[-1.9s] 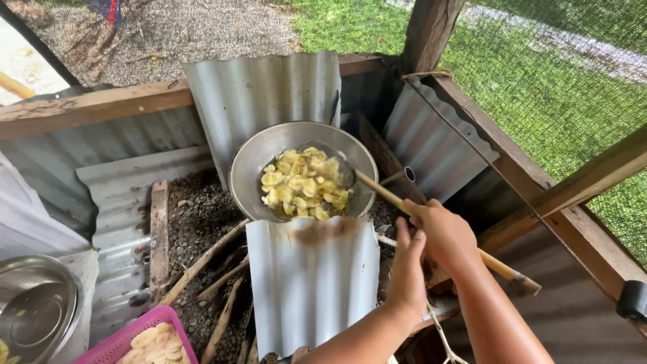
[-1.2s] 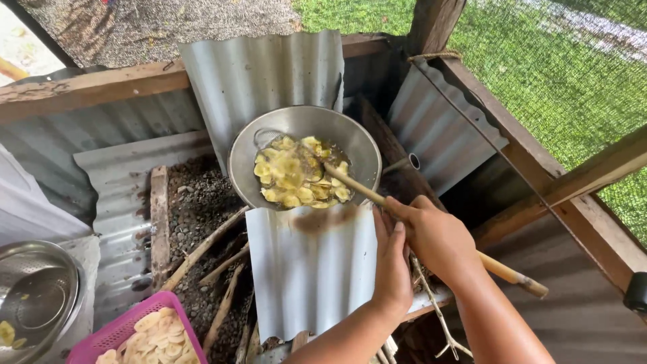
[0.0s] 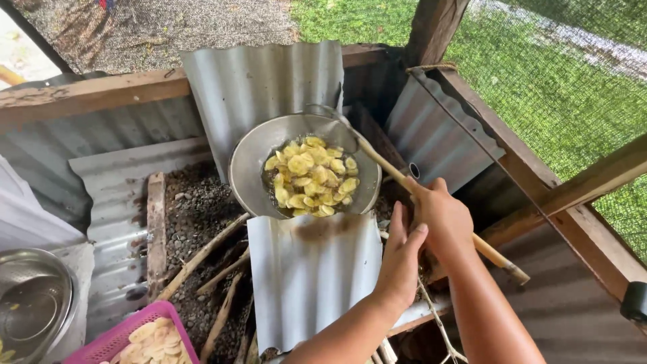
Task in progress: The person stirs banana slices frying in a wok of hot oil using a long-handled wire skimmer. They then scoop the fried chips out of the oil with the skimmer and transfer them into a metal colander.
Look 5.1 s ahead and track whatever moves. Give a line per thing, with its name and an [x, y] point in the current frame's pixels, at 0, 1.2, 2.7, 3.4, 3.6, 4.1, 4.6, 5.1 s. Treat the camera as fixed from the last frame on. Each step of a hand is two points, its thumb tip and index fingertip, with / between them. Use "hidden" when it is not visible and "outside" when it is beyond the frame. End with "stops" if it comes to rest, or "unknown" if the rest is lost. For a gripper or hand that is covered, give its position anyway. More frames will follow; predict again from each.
long-handled wire skimmer: [399, 178] [388, 209] [379, 212] [410, 218] [416, 205] [395, 197] [383, 200] [397, 210]
left hand: [424, 227]/[402, 205] [402, 235]/[388, 218] [403, 240]/[395, 219] [461, 268]/[433, 221] [454, 260]/[422, 223] [417, 236]/[398, 220] [406, 232]/[388, 219] [190, 250]/[173, 238]
right hand: [416, 201]/[410, 178] [411, 235]/[396, 212] [396, 234]/[380, 207] [460, 248]/[431, 222] [441, 224]/[429, 206] [414, 218]/[401, 194] [402, 223]/[391, 200] [423, 241]/[418, 217]

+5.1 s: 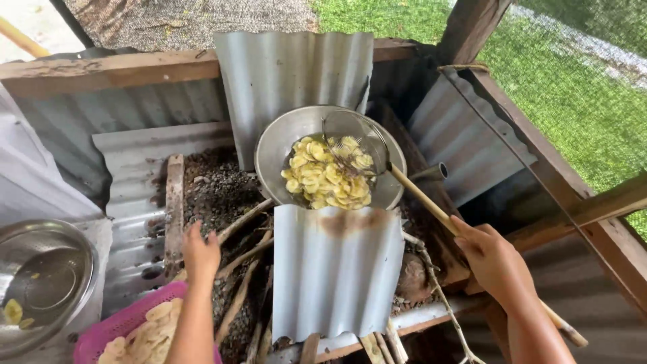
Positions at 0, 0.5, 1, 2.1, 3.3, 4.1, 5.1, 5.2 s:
long-handled wire skimmer: [430, 205] [430, 191] [433, 198] [436, 213] [440, 198] [455, 185] [424, 182] [412, 195]
thin dark firewood stick: [260, 308] [260, 308] [260, 308] [262, 278] [258, 270] [270, 300] stops
left hand: [211, 231]/[195, 218] [221, 233]/[223, 221] [242, 277]/[238, 272] [270, 300]/[266, 287] [259, 310]/[254, 291] [269, 345]/[262, 334] [267, 349]/[254, 338] [269, 350]/[255, 339]
right hand: [456, 238]/[451, 214] [454, 230]/[457, 208] [457, 237]/[461, 216] [456, 245]/[459, 226] [493, 215]/[471, 197] [500, 212]/[484, 192] [441, 203]/[432, 189] [428, 210]/[419, 195]

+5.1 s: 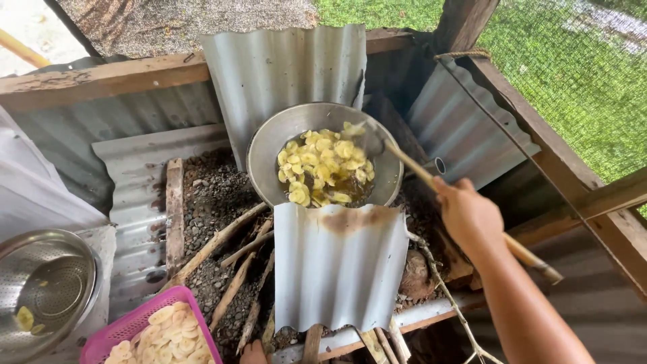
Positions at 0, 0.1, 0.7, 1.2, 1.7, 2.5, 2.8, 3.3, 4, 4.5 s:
long-handled wire skimmer: [425, 176] [413, 189] [407, 180] [418, 165] [397, 185] [412, 196] [423, 191] [451, 193] [425, 191] [395, 223]
batch of yellow banana slices: [323, 167] [321, 173] [321, 170] [326, 166] [320, 173] [326, 173] [325, 174] [337, 166] [341, 173] [356, 172]
left hand: [276, 345]/[263, 335] [277, 347]/[263, 336] [274, 339]/[266, 326] [275, 321]/[263, 308] [254, 289]/[248, 283] [276, 282]/[273, 284] [263, 289]/[249, 293] [367, 347]/[363, 333] [373, 344]/[372, 340] [424, 261]/[419, 249]
right hand: [443, 196]/[434, 182] [430, 205]/[420, 189] [429, 201]/[417, 180] [436, 186]/[427, 169] [413, 201]/[401, 187] [437, 216]/[426, 197] [444, 206]/[432, 189] [486, 211]/[466, 197] [444, 207]/[430, 191] [431, 291]/[426, 265]

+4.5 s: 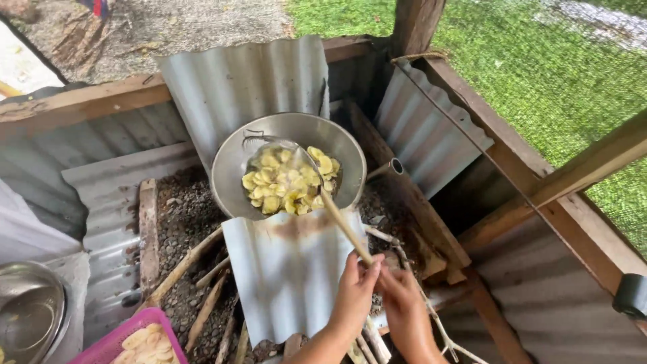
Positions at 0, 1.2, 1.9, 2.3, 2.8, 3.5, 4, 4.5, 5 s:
long-handled wire skimmer: [346, 229] [314, 233] [333, 223] [336, 199] [355, 167] [344, 191] [358, 199] [365, 185] [380, 199]
batch of yellow banana slices: [289, 181] [287, 175] [287, 175] [287, 175] [287, 175] [281, 179] stops
pale forked branch: [429, 306] [379, 274] [350, 326] [350, 326] [350, 326] [350, 326] hidden hidden hidden
left hand: [375, 264]/[372, 253] [339, 270]/[333, 256] [361, 258]/[353, 244] [363, 246]/[351, 220] [335, 256]/[335, 243] [350, 259]/[340, 230] [366, 268]/[360, 239] [398, 256]/[381, 220] [420, 257]/[404, 217]
right hand: [381, 294]/[375, 268] [359, 229]/[359, 225] [387, 295]/[380, 260] [371, 256]/[370, 229] [387, 198]/[381, 176] [358, 205]/[352, 190] [383, 217]/[376, 198] [407, 210]/[384, 182] [430, 217]/[405, 196]

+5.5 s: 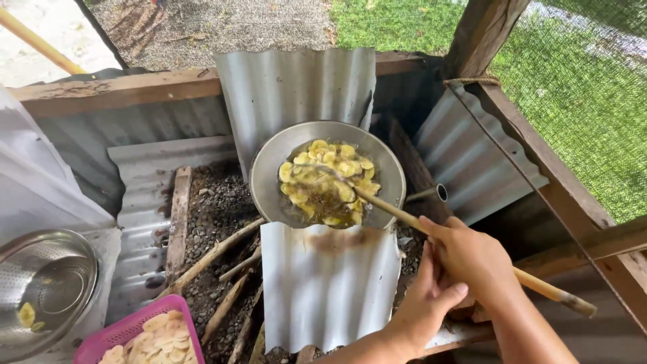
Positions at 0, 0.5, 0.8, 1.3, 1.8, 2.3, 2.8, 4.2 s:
long-handled wire skimmer: [409, 219] [412, 212] [400, 208] [409, 213] [406, 228] [398, 233] [419, 237] [422, 244]
left hand: [463, 285]/[435, 239] [449, 280]/[428, 245] [442, 276]/[416, 247] [445, 278]/[421, 249] [435, 279]/[415, 255] [428, 269]/[415, 243] [409, 301]/[391, 256] [267, 339]/[257, 343]
right hand: [440, 245]/[423, 215] [431, 232]/[425, 212] [418, 226]/[410, 207] [431, 233]/[424, 214] [432, 254]/[423, 231] [435, 269]/[412, 231] [452, 260]/[436, 235] [456, 271]/[443, 246]

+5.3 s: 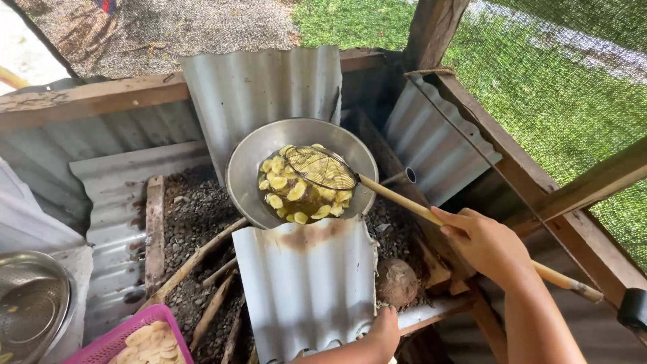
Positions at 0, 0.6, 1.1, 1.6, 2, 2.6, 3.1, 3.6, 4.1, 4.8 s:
long-handled wire skimmer: [417, 208] [409, 187] [386, 185] [392, 201] [373, 205] [384, 184] [398, 193] [378, 217] [385, 201] [379, 191]
batch of yellow banana slices: [305, 184] [299, 180] [293, 186] [292, 186] [292, 188] [296, 186] [294, 192] [287, 190] [297, 183] [293, 190]
left hand: [376, 345]/[377, 332] [404, 283]/[409, 278] [423, 216]/[395, 188] [431, 238]/[409, 214] [416, 246]/[395, 223] [419, 236]/[396, 218] [425, 249]/[403, 233] [423, 250]/[396, 227] [418, 241]/[395, 221] [398, 227]/[381, 216]
right hand: [445, 229]/[432, 209] [430, 206]/[423, 189] [399, 207]/[395, 186] [409, 222]/[404, 201] [395, 226]/[384, 200] [400, 208]/[397, 188] [416, 211]/[412, 196] [399, 236]/[388, 211] [400, 215]/[412, 222] [394, 209]/[388, 189]

